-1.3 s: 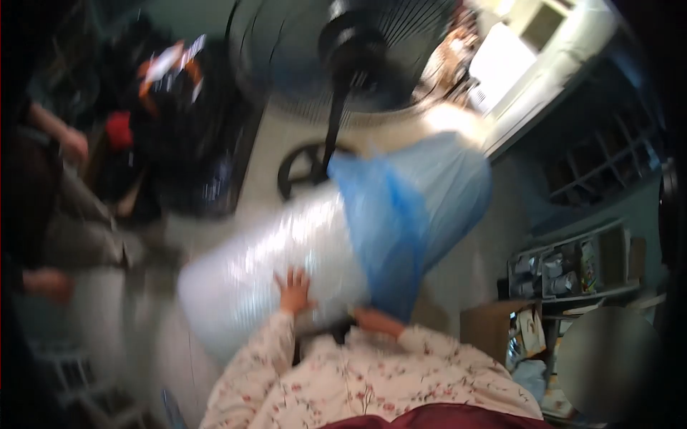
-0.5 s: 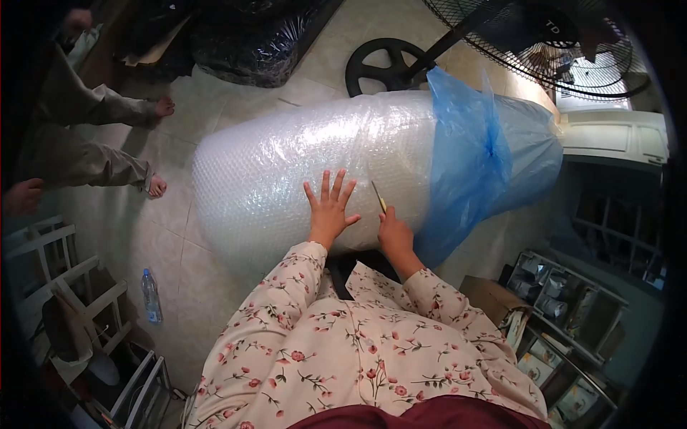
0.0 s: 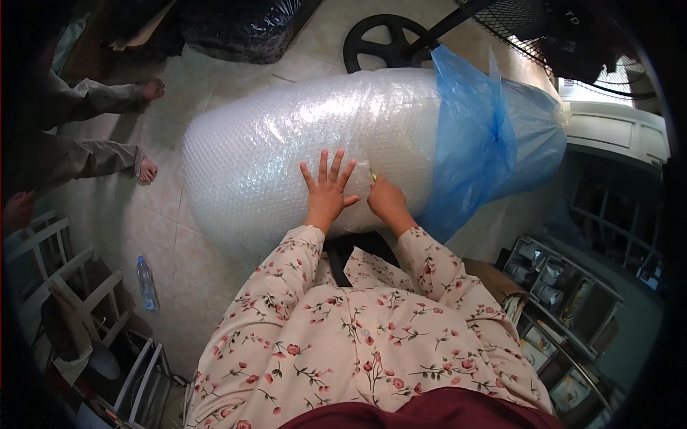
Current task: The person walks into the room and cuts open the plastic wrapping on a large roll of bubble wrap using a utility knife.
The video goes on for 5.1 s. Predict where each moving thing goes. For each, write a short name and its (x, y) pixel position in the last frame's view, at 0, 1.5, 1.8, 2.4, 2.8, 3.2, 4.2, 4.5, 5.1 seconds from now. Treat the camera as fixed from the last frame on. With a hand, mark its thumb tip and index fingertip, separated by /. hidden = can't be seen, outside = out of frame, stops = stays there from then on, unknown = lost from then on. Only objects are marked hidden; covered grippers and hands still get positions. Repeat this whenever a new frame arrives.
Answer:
yellow utility knife: (375, 177) (375, 199) (377, 207) (376, 215) (375, 217) (374, 212) (371, 213) (375, 234) (388, 218)
large bubble wrap roll with blue plastic cover: hidden hidden hidden (355, 181) (357, 188) hidden hidden (361, 189) (371, 185)
right hand: (372, 185)/(378, 186) (373, 206)/(380, 209) (374, 215)/(382, 217) (374, 226)/(381, 227) (373, 227)/(379, 227) (371, 221)/(378, 220) (370, 222)/(377, 222) (373, 245)/(380, 245) (385, 228)/(386, 228)

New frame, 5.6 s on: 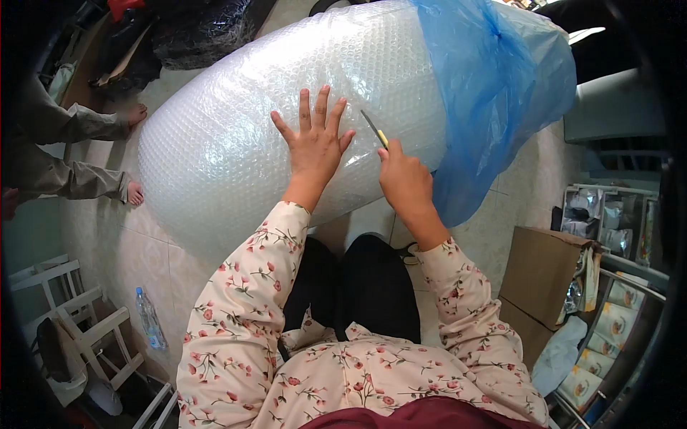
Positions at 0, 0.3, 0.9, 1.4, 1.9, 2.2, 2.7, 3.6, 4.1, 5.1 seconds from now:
yellow utility knife: (381, 136) (368, 127) (375, 144) (380, 141) (370, 134) (369, 133) (370, 144) (377, 150) (373, 152) (383, 169)
left hand: (352, 132)/(343, 101) (352, 133)/(343, 103) (353, 140)/(351, 111) (350, 139)/(348, 125) (353, 143)/(351, 130) (354, 145)/(351, 130) (354, 149)/(351, 134) stops
right hand: (381, 152)/(392, 155) (366, 139)/(377, 142) (377, 157)/(388, 159) (380, 158)/(394, 160) (371, 148)/(383, 149) (370, 149)/(381, 149) (371, 155)/(381, 157) (376, 162)/(387, 162) (375, 167)/(383, 166) (381, 179)/(391, 180)

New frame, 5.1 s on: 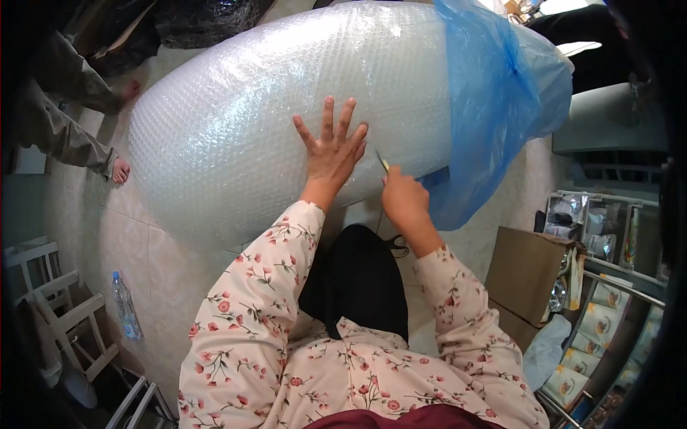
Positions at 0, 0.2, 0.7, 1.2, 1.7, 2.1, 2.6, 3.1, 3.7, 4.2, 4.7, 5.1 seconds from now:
yellow utility knife: (385, 164) (382, 160) (381, 161) (384, 167) (378, 162) (383, 177) (379, 169) (377, 168) (424, 179) (392, 167) (412, 225) (400, 174)
large bubble wrap roll with blue plastic cover: (353, 103) (355, 105) (356, 107) (365, 108) (365, 110) (365, 111) (361, 112) (359, 114) (377, 89) (393, 95) (373, 111) (371, 109)
left hand: (362, 145)/(361, 130) (362, 143)/(360, 129) (363, 143)/(361, 129) (371, 172)/(366, 129) unknown
right hand: (383, 174)/(392, 175) (383, 175)/(390, 176) (381, 174)/(391, 176) (383, 178)/(390, 180) (382, 180)/(386, 177) (385, 192)/(392, 190) (382, 186)/(386, 183) (379, 188)/(385, 185) (419, 185)/(420, 183) (395, 194)/(387, 178) (410, 241)/(406, 223) (397, 195)/(396, 192)

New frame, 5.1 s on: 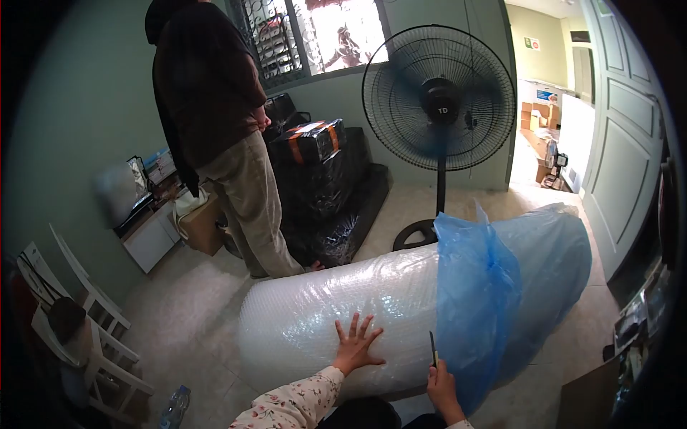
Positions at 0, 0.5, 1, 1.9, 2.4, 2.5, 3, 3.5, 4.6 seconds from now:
yellow utility knife: (435, 355) (424, 345) (408, 360) (401, 341) (402, 347) (401, 344) (402, 353) (405, 367) (379, 368)
large bubble wrap roll with blue plastic cover: (419, 317) (417, 316) (401, 325) (385, 325) (382, 324) (382, 324) (380, 328) (404, 313) (386, 336)
right hand: (432, 368)/(433, 368) (423, 357)/(416, 364) (405, 373)/(413, 373) (399, 351)/(407, 353) (399, 354)/(408, 355) (398, 351)/(407, 353) (401, 361)/(409, 362) (403, 375)/(409, 376) (377, 381)/(382, 379)

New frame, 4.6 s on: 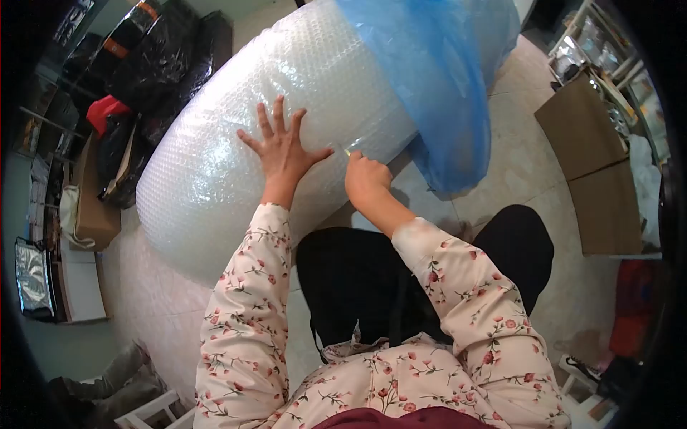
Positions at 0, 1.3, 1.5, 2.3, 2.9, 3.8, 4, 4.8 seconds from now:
yellow utility knife: (349, 153) (349, 154) (351, 155) (361, 163) (360, 161) (362, 164) (354, 159) (382, 115)
large bubble wrap roll with blue plastic cover: (327, 105) (327, 108) (324, 110) (312, 120) (311, 119) (312, 121) (310, 122) (323, 98)
left hand: (329, 153)/(302, 113) (330, 153)/(306, 114) (333, 156)/(308, 115) (330, 147)/(307, 112) (330, 145)/(306, 108) (331, 146)/(309, 110) (332, 148)/(308, 109) (323, 148)/(323, 131)
right hand: (360, 171)/(363, 165) (359, 168)/(364, 164) (360, 169)/(368, 166) (369, 174)/(376, 171) (371, 174)/(375, 170) (373, 177)/(378, 172) (366, 173)/(372, 169) (373, 143)/(388, 131)

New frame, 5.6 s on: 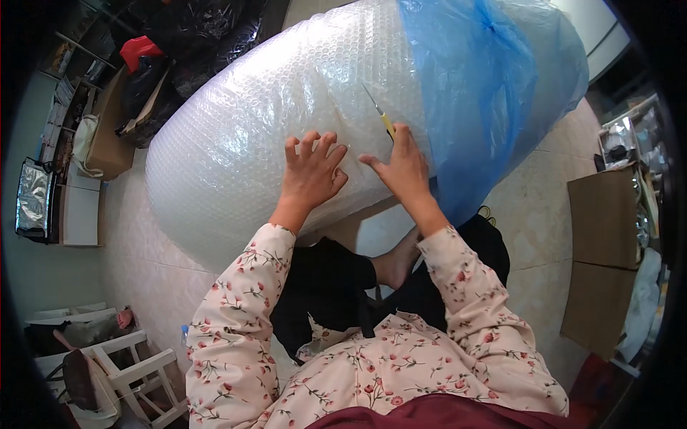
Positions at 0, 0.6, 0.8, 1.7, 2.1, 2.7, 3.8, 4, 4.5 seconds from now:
yellow utility knife: (386, 122) (362, 157) (354, 150) (350, 149) (366, 177) (348, 142) (360, 185) (370, 198) (359, 184)
large bubble wrap roll with blue plastic cover: (365, 109) (346, 114) (343, 115) (339, 121) (342, 121) (336, 119) (330, 132) (329, 132) (343, 129)
right hand: (377, 151)/(395, 132) (365, 175)/(377, 175) (354, 169)/(367, 164) (350, 168)/(362, 163) (370, 189)/(382, 189) (350, 160)/(361, 155) (361, 201)/(373, 201) (369, 211)/(379, 210) (361, 201)/(371, 200)

